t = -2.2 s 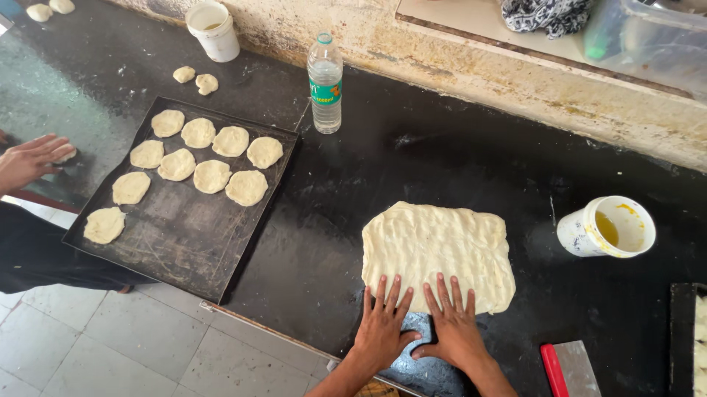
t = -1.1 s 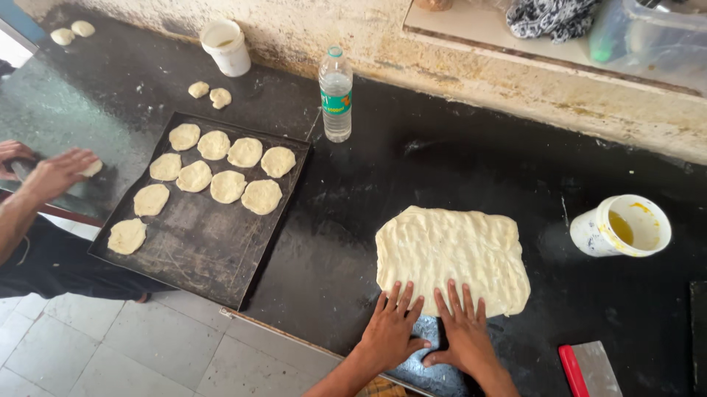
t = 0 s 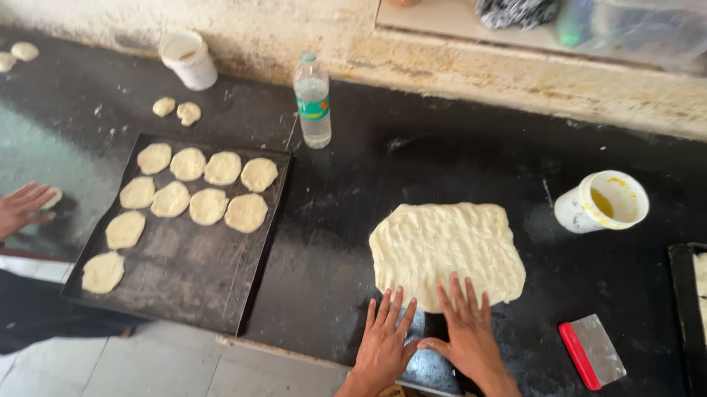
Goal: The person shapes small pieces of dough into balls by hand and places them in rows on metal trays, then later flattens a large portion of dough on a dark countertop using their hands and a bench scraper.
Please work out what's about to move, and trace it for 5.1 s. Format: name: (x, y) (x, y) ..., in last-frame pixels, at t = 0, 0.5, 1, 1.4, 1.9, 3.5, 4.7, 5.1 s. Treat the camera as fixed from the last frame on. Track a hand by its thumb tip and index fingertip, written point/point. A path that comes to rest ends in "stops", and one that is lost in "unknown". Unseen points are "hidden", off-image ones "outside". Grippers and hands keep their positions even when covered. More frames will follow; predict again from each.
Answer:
left hand: (422, 342)/(412, 300) (435, 328)/(426, 295) (435, 326)/(429, 288) (437, 321)/(424, 279) (447, 317)/(413, 286) outside outside outside
right hand: (415, 348)/(434, 284) (422, 347)/(440, 288) (426, 342)/(449, 287) (437, 332)/(468, 283) (549, 360)/(536, 333) outside outside outside

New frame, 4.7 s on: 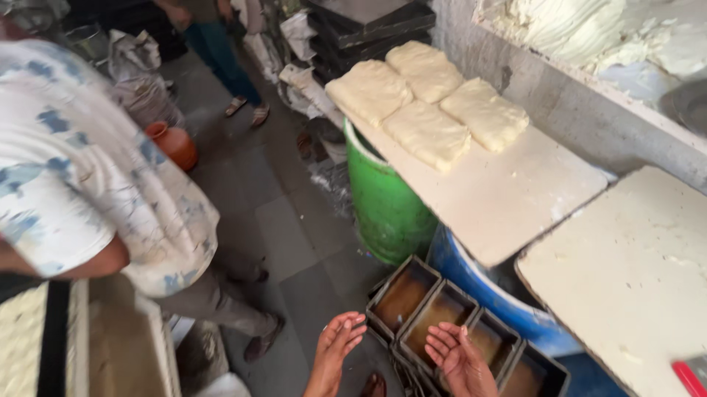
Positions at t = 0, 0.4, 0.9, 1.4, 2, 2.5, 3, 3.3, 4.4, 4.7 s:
large slab of pale dough: (428, 135) (428, 135) (417, 121) (422, 122) (423, 131) (379, 149) (347, 186) (311, 230) (300, 357) (270, 377)
left hand: (346, 319)/(356, 315) (361, 167)/(366, 166) (397, 125)/(393, 138) (389, 111)/(410, 122) (408, 126)/(415, 131) (375, 111)/(399, 127) (352, 161)/(368, 184) (328, 195)/(340, 222) (339, 329)/(331, 361) (303, 366)/(298, 392)
right hand: (464, 327)/(442, 324) (446, 189)/(437, 194) (441, 134)/(440, 143) (452, 134)/(459, 143) (449, 148)/(459, 150) (420, 200)/(429, 196) (358, 274)/(389, 253) (303, 334)/(344, 307) outside outside

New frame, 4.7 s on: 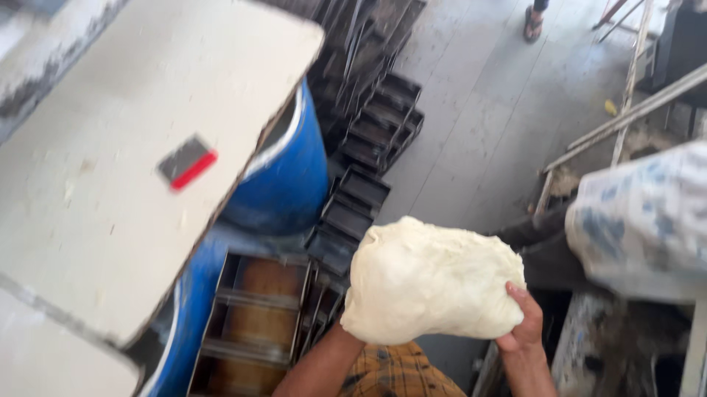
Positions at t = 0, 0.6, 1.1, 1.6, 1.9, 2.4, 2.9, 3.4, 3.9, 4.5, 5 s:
large slab of pale dough: (432, 282) (455, 174) (496, 54) outside (703, 13) outside outside outside outside outside outside
left hand: (388, 256)/(410, 242) (438, 136)/(446, 129) outside/(530, 7) outside outside outside outside (681, 39)/outside (674, 42)/(703, 47) (685, 42)/outside (688, 63)/outside
right hand: (511, 283)/(493, 260) (525, 196)/(506, 188) (525, 107)/(516, 109) (613, 45)/(612, 55) (705, 50)/outside outside (692, 26)/outside (694, 18)/outside (698, 40)/outside outside outside

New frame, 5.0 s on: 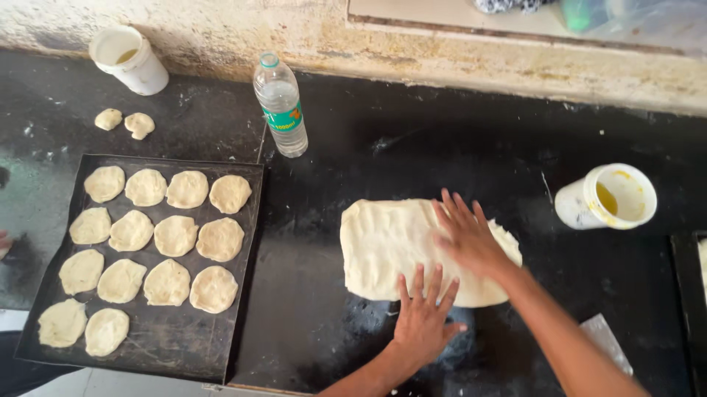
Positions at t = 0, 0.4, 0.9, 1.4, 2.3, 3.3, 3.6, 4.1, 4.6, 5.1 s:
large slab of pale dough: (428, 251) (434, 243) (430, 243) (435, 243) (430, 254) (444, 264) (438, 256) (429, 254) (434, 241) (436, 247)
left hand: (458, 327)/(451, 278) (473, 325)/(461, 280) (480, 332)/(474, 283) (434, 328)/(423, 280) (387, 328)/(379, 290) (412, 306)/(387, 269) (453, 306)/(431, 266) (502, 333)/(492, 283) (509, 342)/(496, 285) (461, 341)/(444, 289)
right hand: (436, 243)/(438, 208) (474, 221)/(463, 207) (476, 279)/(483, 238) (429, 305)/(444, 255) (358, 280)/(374, 232) (375, 218)/(381, 194) (417, 234)/(427, 202) (483, 232)/(479, 207) (486, 307)/(494, 262) (430, 289)/(448, 242)

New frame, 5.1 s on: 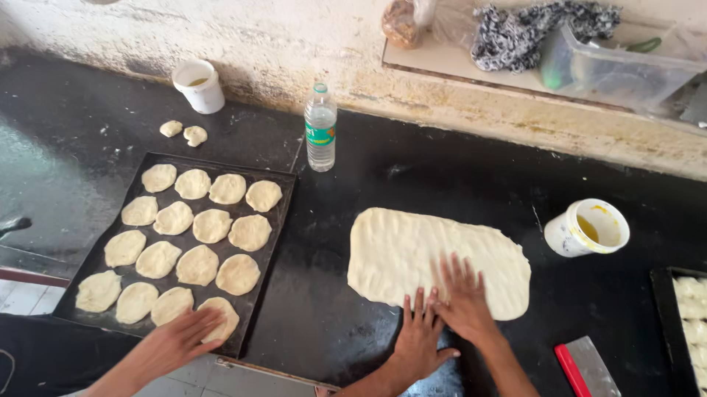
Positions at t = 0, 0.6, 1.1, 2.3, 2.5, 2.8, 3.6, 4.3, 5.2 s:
left hand: (459, 352)/(444, 301) (424, 342)/(415, 296) (380, 313)/(374, 277) (439, 326)/(421, 284) (453, 330)/(436, 285) (457, 332)/(445, 287) (444, 351)/(436, 310) (390, 306)/(376, 273) (326, 255)/(329, 242)
right hand: (431, 300)/(449, 258) (393, 247)/(408, 220) (356, 238)/(374, 202) (477, 301)/(492, 262) (470, 313)/(480, 271) (466, 319)/(485, 276) (481, 264)/(504, 238) (399, 279)/(417, 238) (336, 282)/(365, 244)

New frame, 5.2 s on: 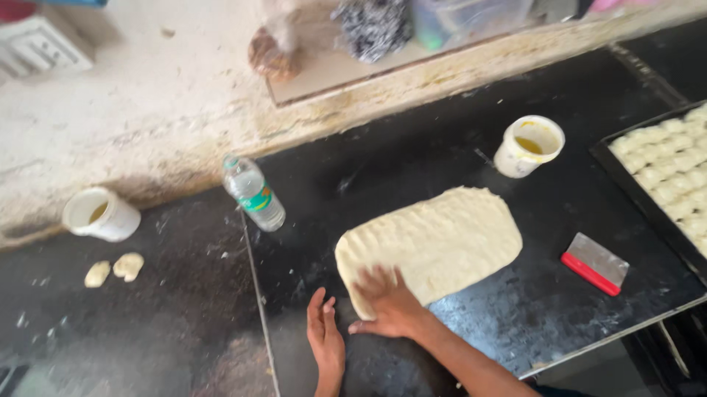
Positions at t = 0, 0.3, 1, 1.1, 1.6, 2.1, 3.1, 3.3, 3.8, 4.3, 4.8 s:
large slab of pale dough: (429, 249) (429, 249) (429, 249) (429, 249) (429, 249) (413, 260) (418, 258) (420, 255) (422, 250) (424, 251) (424, 257)
left hand: (326, 306)/(321, 290) (283, 365)/(280, 352) (263, 378)/(267, 357) (258, 370)/(265, 349) (305, 281)/(315, 264) (336, 286)/(351, 261) (348, 307)/(363, 267) (350, 308)/(365, 266) stops
right hand: (352, 327)/(357, 274) (337, 320)/(344, 262) (325, 283)/(348, 241) (327, 288)/(353, 252) (328, 293)/(355, 260) (338, 294)/(363, 267) (353, 290)/(399, 268) (356, 294)/(398, 270) (358, 290)/(399, 267) (364, 286)/(405, 271) (359, 294)/(394, 270)

